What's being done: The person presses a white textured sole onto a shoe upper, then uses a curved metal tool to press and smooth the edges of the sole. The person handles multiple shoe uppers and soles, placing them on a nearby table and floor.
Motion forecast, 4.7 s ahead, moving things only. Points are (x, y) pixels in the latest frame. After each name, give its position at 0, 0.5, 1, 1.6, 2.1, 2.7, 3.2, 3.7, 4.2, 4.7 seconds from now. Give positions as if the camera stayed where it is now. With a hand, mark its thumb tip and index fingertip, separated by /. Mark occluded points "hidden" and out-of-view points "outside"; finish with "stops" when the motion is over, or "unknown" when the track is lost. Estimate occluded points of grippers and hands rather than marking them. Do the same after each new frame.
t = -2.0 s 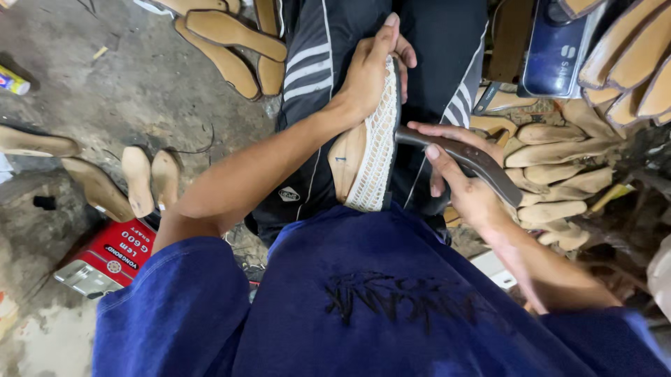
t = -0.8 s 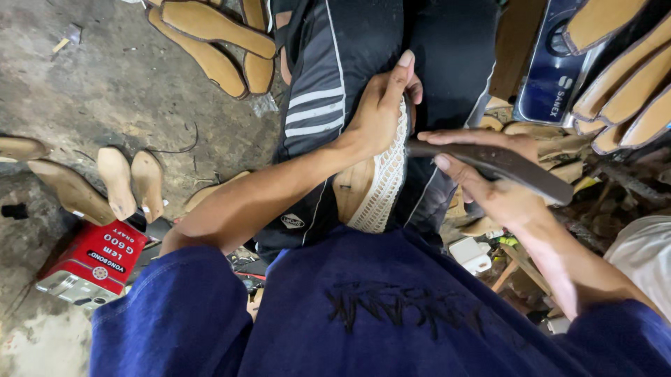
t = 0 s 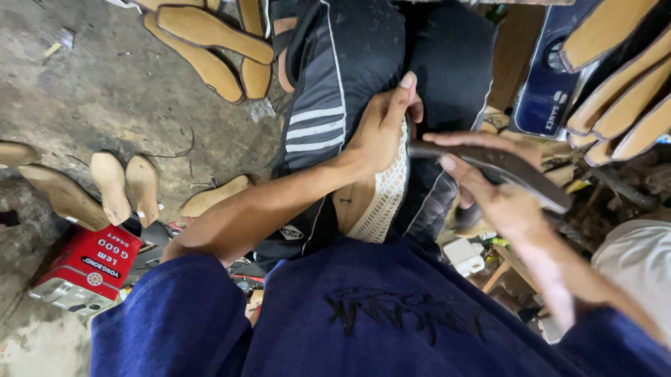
white crochet shoe on wooden last: (382, 184) (382, 182) (381, 180) (463, 285) (471, 292) (432, 268) (427, 264) (394, 227) (403, 185) (405, 178)
curved metal hammer with black handle: (493, 161) (489, 155) (491, 131) (553, 268) (504, 299) (502, 314) (520, 349) (460, 311) (471, 305) (471, 286)
left hand: (405, 79)/(414, 121) (407, 77)/(416, 119) (401, 79)/(413, 120) (507, 278)/(520, 231) (537, 284)/(511, 250) (511, 292)/(488, 272) (498, 298)/(475, 282) (378, 228)/(347, 190) (408, 204)/(418, 178) (410, 207)/(408, 174)
right hand: (443, 160)/(439, 140) (446, 149)/(438, 131) (440, 132)/(434, 116) (540, 276)/(537, 243) (495, 303)/(500, 274) (473, 306)/(483, 285) (483, 328)/(487, 309) (441, 313)/(439, 290) (456, 298)/(457, 278) (454, 282)/(448, 261)

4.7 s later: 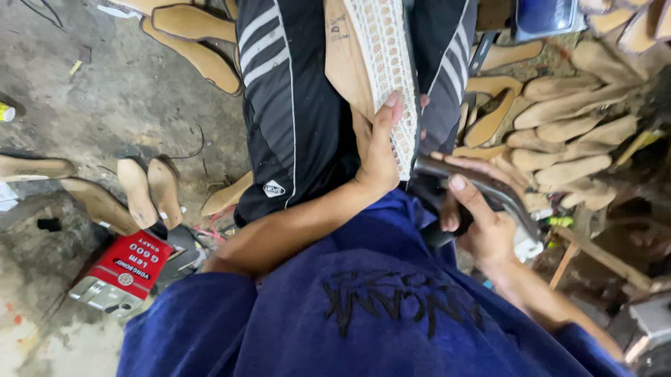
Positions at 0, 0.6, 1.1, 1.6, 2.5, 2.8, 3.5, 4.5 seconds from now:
white crochet shoe on wooden last: (381, 71) (378, 58) (379, 47) (379, 49) (385, 59) (385, 56) (382, 124) (373, 102)
curved metal hammer with black handle: (482, 183) (493, 160) (494, 150) (497, 118) (502, 77) (499, 55) (482, 123) (492, 82)
left hand: (390, 102)/(387, 73) (393, 104)/(385, 69) (396, 99)/(389, 65) (394, 103)/(393, 71) (395, 116)/(395, 85) (396, 110)/(397, 78) (363, 115)/(348, 72) (393, 40)/(395, 24)
right hand: (457, 179)/(449, 161) (447, 156)/(444, 141) (450, 146)/(451, 130) (459, 116)/(454, 103) (452, 85)/(449, 71) (451, 50)/(452, 38) (486, 112)/(451, 101) (455, 85)/(439, 70)

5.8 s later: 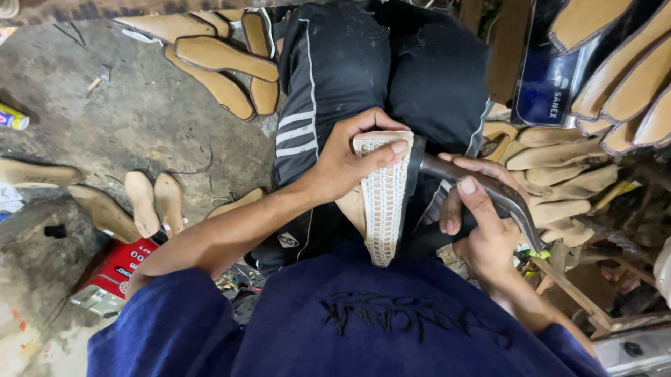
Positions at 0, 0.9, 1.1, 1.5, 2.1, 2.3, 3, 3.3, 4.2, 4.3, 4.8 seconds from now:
white crochet shoe on wooden last: (383, 191) (378, 206) (419, 238) (386, 196) (376, 175) (378, 181) (379, 175) (437, 256) (387, 159) stops
curved metal hammer with black handle: (488, 188) (500, 190) (524, 227) (459, 223) (486, 202) (466, 212) (494, 169) (538, 245) (476, 242) (474, 238) (474, 235)
left hand: (400, 148)/(403, 138) (388, 144)/(395, 149) (412, 230)/(426, 220) (385, 182)/(378, 185) (379, 171)/(366, 172) (380, 177)/(367, 177) (378, 149)/(377, 153) (411, 263)/(422, 262) (383, 192)/(394, 172) (386, 187)/(389, 163) (390, 193)/(390, 171)
right hand: (466, 181)/(459, 160) (469, 184)/(451, 166) (517, 235)/(502, 214) (447, 222)/(439, 201) (443, 206)/(435, 189) (451, 202)/(432, 184) (465, 168)/(443, 156) (535, 251)/(516, 229) (442, 241)/(437, 225) (442, 237)/(435, 218) (453, 232)/(446, 216)

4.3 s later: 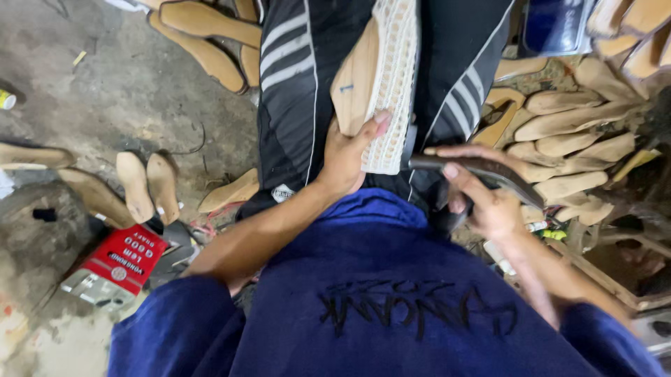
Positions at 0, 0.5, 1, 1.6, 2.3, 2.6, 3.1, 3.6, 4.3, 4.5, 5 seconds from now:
white crochet shoe on wooden last: (383, 82) (384, 85) (386, 86) (381, 120) (386, 102) (388, 106) (390, 108) (389, 105) (380, 109) stops
curved metal hammer with black handle: (482, 168) (482, 160) (500, 129) (477, 171) (482, 142) (488, 120) (508, 113) (510, 75) (485, 142) (491, 140) (497, 144)
left hand: (381, 116)/(385, 94) (386, 127)/(387, 106) (385, 133)/(381, 112) (377, 152)/(389, 133) (381, 158)/(377, 133) (379, 161)/(373, 134) (388, 162)/(385, 140) (392, 163)/(384, 139) (383, 164)/(374, 141) (383, 166)/(381, 148) (382, 165)/(376, 145)
right hand: (446, 169)/(438, 152) (459, 159)/(450, 146) (451, 143)/(444, 126) (459, 166)/(445, 148) (466, 133)/(453, 122) (470, 119)/(462, 106) (455, 106)/(460, 89) (469, 69)/(468, 57) (448, 136)/(444, 123) (441, 142)/(441, 120) (453, 133)/(448, 118)

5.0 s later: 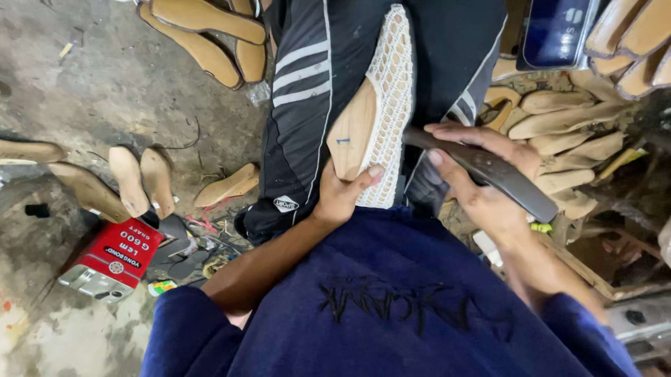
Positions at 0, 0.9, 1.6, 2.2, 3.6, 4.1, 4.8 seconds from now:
white crochet shoe on wooden last: (377, 115) (380, 117) (375, 111) (376, 108) outside outside outside
curved metal hammer with black handle: (484, 165) (499, 113) (512, 36) (554, 102) (621, 163) (585, 169) (569, 109)
left hand: (376, 172)/(370, 151) (379, 173)/(371, 146) (376, 159)/(371, 139) (316, 135)/(310, 66) outside outside outside
right hand: (444, 153)/(440, 136) (454, 115)/(453, 99) (448, 43)/(447, 29) (533, 79)/(525, 60) outside/(585, 77) (492, 158)/(486, 124) (516, 96)/(507, 78)

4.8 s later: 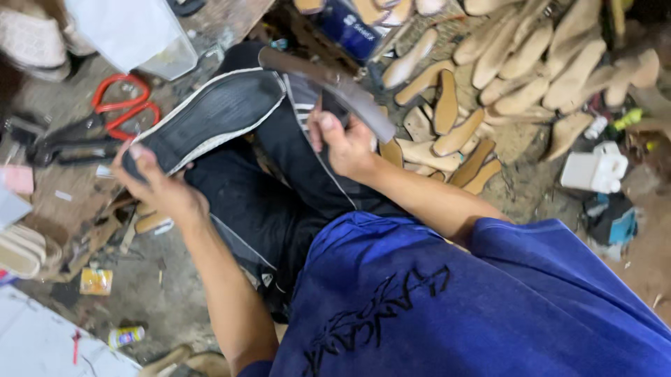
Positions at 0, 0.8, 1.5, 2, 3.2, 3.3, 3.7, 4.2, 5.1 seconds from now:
white crochet shoe on wooden last: (204, 117) (206, 111) (195, 123) (217, 110) (218, 150) (223, 149) (235, 148) (308, 149) (70, 133)
curved metal hammer with black handle: (330, 86) (178, 174) (183, 203) (204, 139) outside outside outside stops
left hand: (133, 151)/(128, 143) (102, 172)/(116, 138) (96, 175)/(125, 138) (119, 169)/(139, 141) (183, 196)/(174, 163) (176, 197)/(175, 160) (182, 187)/(178, 159) (313, 199)/(291, 173) (120, 148)/(73, 158)
right hand: (308, 107)/(301, 102) (207, 186)/(202, 154) (203, 206)/(193, 175) (214, 168)/(223, 163) outside outside (291, 139)/(251, 99) (351, 91)/(333, 56) (358, 72)/(359, 55)

